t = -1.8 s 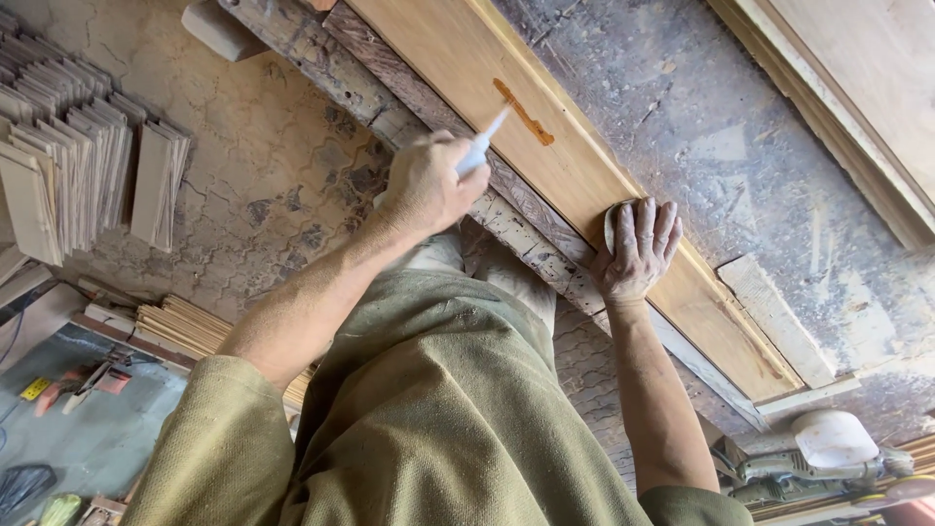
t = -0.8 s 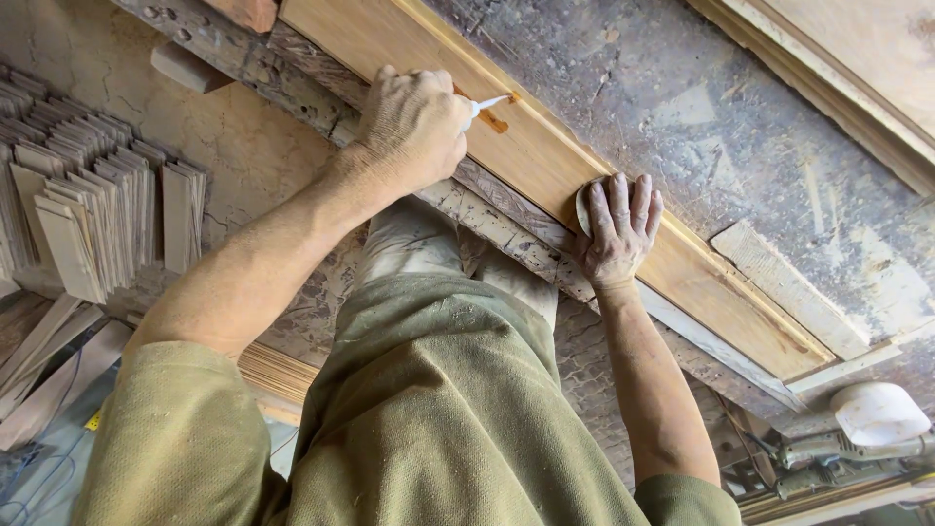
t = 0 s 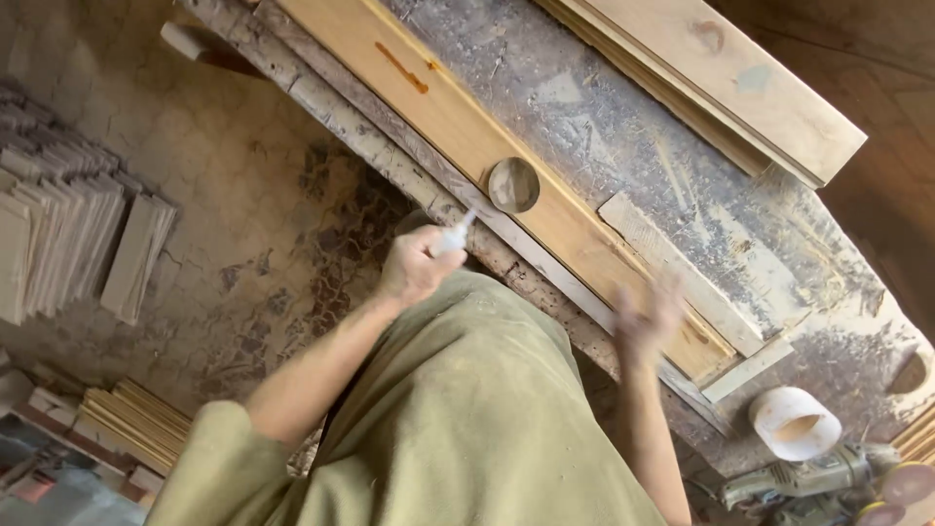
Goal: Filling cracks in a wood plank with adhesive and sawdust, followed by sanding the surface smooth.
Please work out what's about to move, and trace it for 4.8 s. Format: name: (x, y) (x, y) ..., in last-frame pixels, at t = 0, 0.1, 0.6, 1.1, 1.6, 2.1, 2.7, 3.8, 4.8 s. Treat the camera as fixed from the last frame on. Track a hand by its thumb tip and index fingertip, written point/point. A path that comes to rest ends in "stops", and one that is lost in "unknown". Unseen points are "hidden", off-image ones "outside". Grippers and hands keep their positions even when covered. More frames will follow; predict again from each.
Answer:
small white glue bottle: (453, 238) (484, 265) (479, 246) (339, 180) (256, 115) (267, 98) (269, 81) (277, 55) outside
folded sandpaper disc: (513, 184) (513, 184) (513, 184) (513, 184) (513, 184) (516, 173) (520, 160) hidden hidden
white sawdust container: (795, 424) (795, 424) (807, 394) (601, 96) (617, 102) stops
left hand: (464, 254)/(456, 248) (491, 276)/(485, 271) (487, 254)/(485, 253) (353, 186)/(346, 186) (273, 123)/(261, 130) (283, 99)/(273, 107) (285, 84)/(276, 89) (290, 56)/(286, 57) outside
right hand: (617, 285)/(645, 270) (720, 347)/(756, 359) (774, 383)/(767, 389) (559, 124)/(567, 125) (602, 110)/(605, 111) (423, 36)/(420, 26) (466, 144)/(464, 120) (444, 53)/(458, 20) outside

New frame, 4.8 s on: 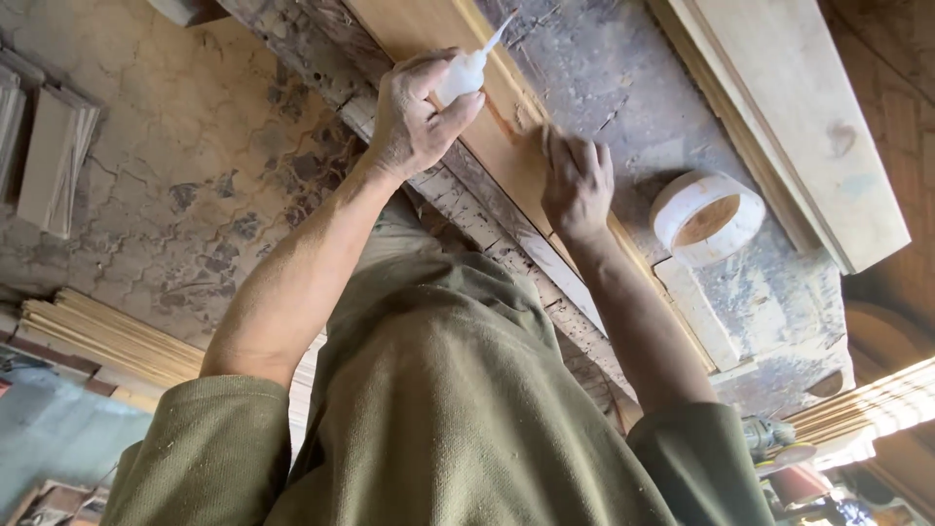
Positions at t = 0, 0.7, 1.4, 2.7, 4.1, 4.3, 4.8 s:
small white glue bottle: (463, 75) (477, 145) (517, 162) (427, 193) (422, 194) (421, 193) (476, 191)
folded sandpaper disc: hidden hidden (579, 238) (558, 105) (557, 205) (521, 102) (585, 240)
left hand: (483, 100)/(476, 74) (481, 164)/(475, 139) (513, 178)/(504, 173) (444, 203)/(430, 194) (443, 208)/(427, 200) (437, 207)/(424, 198) (482, 200)/(472, 196)
right hand: (548, 144)/(548, 123) (529, 136)/(533, 119) (573, 254)/(584, 246) (549, 148)/(549, 133) (546, 221)/(535, 198) (510, 141)/(506, 116) (575, 263)/(573, 241)

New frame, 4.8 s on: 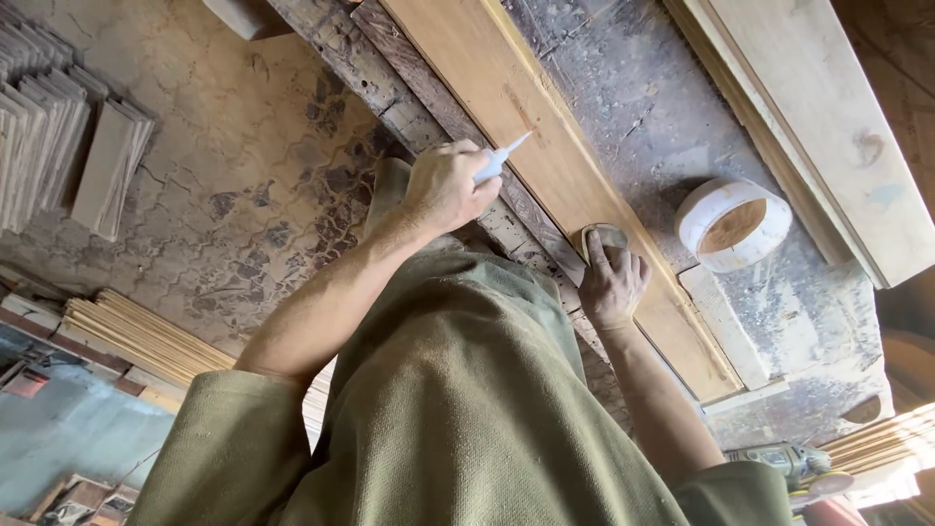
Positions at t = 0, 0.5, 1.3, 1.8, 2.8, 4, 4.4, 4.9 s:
small white glue bottle: (489, 164) (484, 151) (522, 193) (413, 150) (480, 145) (455, 86) (428, 77) (497, 140)
folded sandpaper disc: (605, 240) (605, 242) (606, 231) (530, 84) (612, 263) (615, 258) (504, 107) (606, 300)
left hand: (495, 172)/(486, 170) (493, 165)/(481, 159) (522, 201)/(515, 200) (429, 162)/(426, 144) (490, 160)/(480, 156) (476, 103)/(470, 101) (482, 116)/(463, 113) (537, 204)/(529, 185)
right hand: (593, 253)/(590, 228) (592, 253)/(590, 229) (588, 246)/(590, 224) (522, 115)/(513, 80) (602, 278)/(602, 253) (620, 274)/(618, 249) (535, 153)/(542, 125) (616, 327)/(626, 315)

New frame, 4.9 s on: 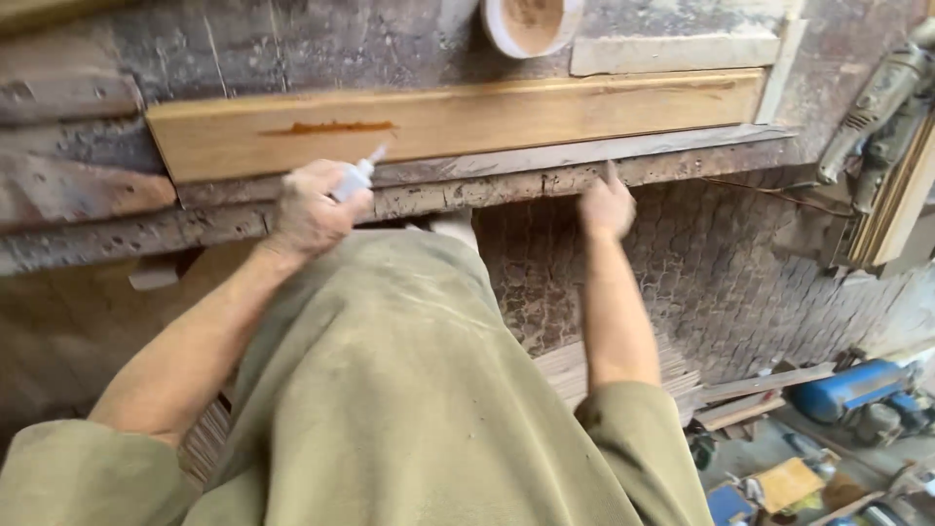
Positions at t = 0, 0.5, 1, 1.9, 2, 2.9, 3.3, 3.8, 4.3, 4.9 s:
small white glue bottle: (355, 178) (436, 105) (531, 60) (576, 113) (639, 112) (795, 62) (785, 47) stops
folded sandpaper disc: (609, 172) (608, 179) (606, 186) hidden hidden (769, 89) stops
white sawdust container: (530, 20) (530, 20) (530, 20) (623, 104) (684, 107) (845, 9) stops
angle grinder with yellow-edged sanding pad: (874, 105) (874, 105) (874, 105) (874, 105) (874, 105) (874, 105) (874, 105) (895, 222) (653, 258) (529, 254)
left hand: (371, 189)/(355, 185) (489, 158)/(481, 137) (634, 89)/(626, 62) (702, 111)/(695, 100) (780, 114)/(769, 105) (897, 56)/(909, 33) (814, 172)/(809, 175) (631, 277)/(632, 291) (529, 295)/(518, 311) (418, 295)/(399, 276)
right hand: (595, 186)/(592, 169) (526, 305)/(529, 309) (663, 205)/(663, 198) (662, 159)/(666, 158) (724, 159)/(732, 156) outside (901, 130)/(925, 131) (838, 196)/(851, 188) (645, 259)/(657, 233) (556, 253)/(535, 219)

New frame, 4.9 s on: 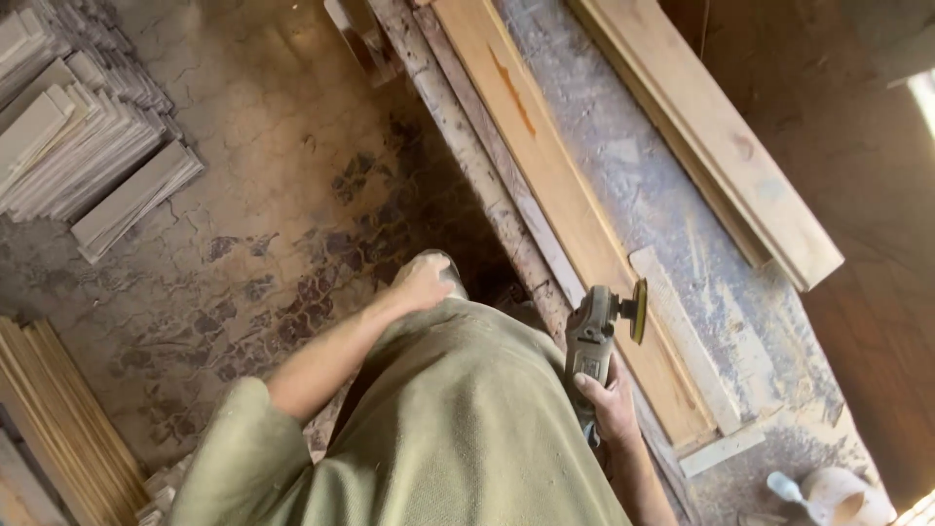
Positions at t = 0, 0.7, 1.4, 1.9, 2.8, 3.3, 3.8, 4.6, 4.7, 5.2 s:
angle grinder with yellow-edged sanding pad: (592, 346) (469, 338) (486, 169) (528, 248) (622, 435) (636, 437) (634, 431) (580, 358) (565, 336) (570, 352)
left hand: (444, 287)/(446, 262) outside (426, 235)/(431, 218) (459, 300)/(442, 297) (583, 461)/(569, 455) (594, 461)/(579, 454) (599, 467)/(582, 455) (547, 403)/(524, 392) (533, 390)/(508, 384) (540, 401)/(515, 407)
right hand: (577, 384)/(584, 347) (442, 354)/(478, 334) (426, 201)/(478, 163) (523, 270)/(530, 261) (637, 453)/(636, 443) (639, 447)/(645, 440) (631, 441)/(634, 431) (567, 371)/(572, 360) (551, 353)/(558, 341) (562, 367)/(572, 358)

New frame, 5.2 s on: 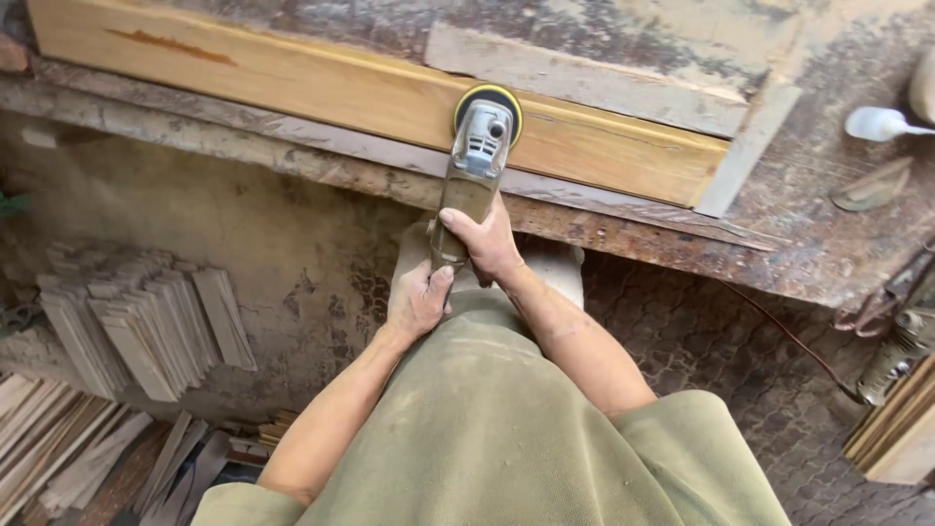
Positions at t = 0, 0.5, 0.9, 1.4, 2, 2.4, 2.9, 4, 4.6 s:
angle grinder with yellow-edged sanding pad: (472, 180) (679, 215) (597, 189) (178, 90) (41, 51) (70, 61) (18, 53) (616, 220) (3, 98)
left hand: (454, 268)/(448, 291) (624, 280)/(596, 270) (543, 254)/(519, 258) (178, 186)/(199, 214) (84, 151)/(125, 187) (107, 165)/(143, 193) (70, 154)/(110, 189) (557, 277)/(534, 268) (68, 196)/(114, 226)
right hand: (436, 213)/(458, 189) (648, 240)/(641, 224) (574, 199)/(580, 179) (156, 126)/(173, 98) outside/(12, 64) (5, 95)/(40, 74) outside/(19, 73) (617, 219)/(600, 206) outside

